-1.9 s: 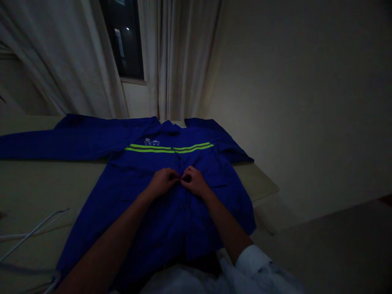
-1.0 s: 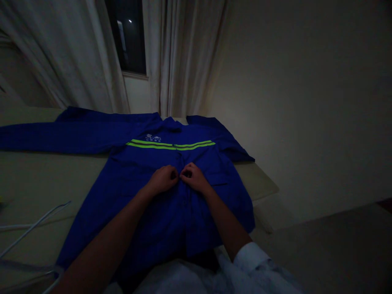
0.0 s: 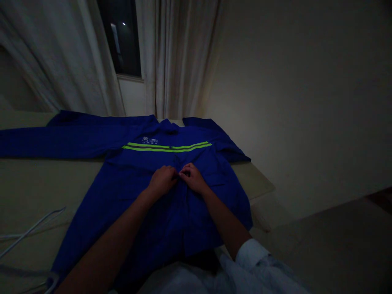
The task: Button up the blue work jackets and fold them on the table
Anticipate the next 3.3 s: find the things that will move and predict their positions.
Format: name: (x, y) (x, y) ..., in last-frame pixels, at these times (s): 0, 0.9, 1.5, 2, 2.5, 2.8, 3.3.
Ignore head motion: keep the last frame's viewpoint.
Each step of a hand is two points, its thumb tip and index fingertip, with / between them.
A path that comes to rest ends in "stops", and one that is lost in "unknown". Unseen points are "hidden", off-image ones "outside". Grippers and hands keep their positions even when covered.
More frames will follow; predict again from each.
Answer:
blue work jacket with green stripes: (172, 188) (173, 188) (167, 170) (168, 169) (173, 170) (176, 171) (177, 170)
right hand: (179, 174)/(179, 175) (183, 169)/(183, 172) (179, 128)/(179, 125) (179, 127)/(180, 125) (176, 142)/(176, 138) (211, 130)/(212, 132) (226, 132)/(228, 128)

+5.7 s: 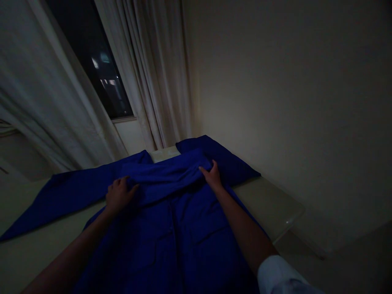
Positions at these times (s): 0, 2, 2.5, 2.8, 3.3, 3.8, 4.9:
blue work jacket with green stripes: (171, 216) (162, 247) (166, 258) (143, 227) (155, 203) (168, 279) hidden
right hand: (200, 166)/(210, 159) (250, 248)/(257, 227) (296, 289)/(283, 272) (245, 154)/(232, 158) (221, 196)/(212, 192) (244, 217)/(244, 199) (169, 190)/(165, 182)

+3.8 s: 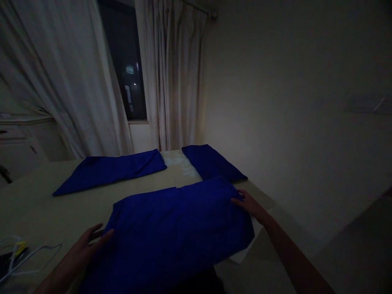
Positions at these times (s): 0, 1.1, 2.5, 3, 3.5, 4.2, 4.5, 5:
blue work jacket with green stripes: (113, 169) (113, 169) (155, 190) (169, 175) (179, 213) (181, 214) (175, 215) (178, 214)
left hand: (112, 227)/(106, 225) (179, 202)/(181, 204) (139, 176)/(132, 178) (147, 162)/(144, 162) unknown
right hand: (231, 197)/(233, 190) (177, 179)/(175, 173) (188, 171)/(190, 161) (204, 156)/(202, 153) (244, 184)/(241, 185) (180, 167)/(180, 165) (126, 144)/(125, 134) (170, 166)/(166, 167)

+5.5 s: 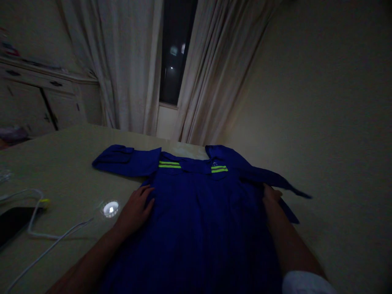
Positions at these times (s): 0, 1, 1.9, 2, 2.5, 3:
blue work jacket with green stripes: (197, 225) (188, 215) (189, 228) (189, 228) (193, 228) (194, 231)
left hand: (154, 198)/(155, 190) (119, 163)/(115, 158) unknown
right hand: (264, 181)/(274, 181) (200, 140)/(201, 136) (215, 255)/(205, 245) (216, 255)/(206, 244) (241, 267)/(239, 265) outside/(219, 288)

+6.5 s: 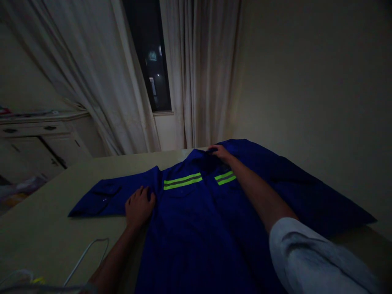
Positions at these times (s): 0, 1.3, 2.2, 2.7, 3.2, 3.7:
blue work jacket with green stripes: (205, 227) (228, 254) (223, 241) (230, 247) (228, 235) (228, 234)
left hand: (152, 193)/(148, 189) (173, 149)/(170, 143) (158, 193)/(153, 192) (177, 202)/(174, 190) (237, 190)/(236, 182) (237, 181)/(232, 176)
right hand: (210, 157)/(209, 153) (226, 186)/(218, 183) (264, 156)/(266, 150) (301, 169)/(306, 177) (297, 172)/(302, 179) (298, 172)/(299, 178)

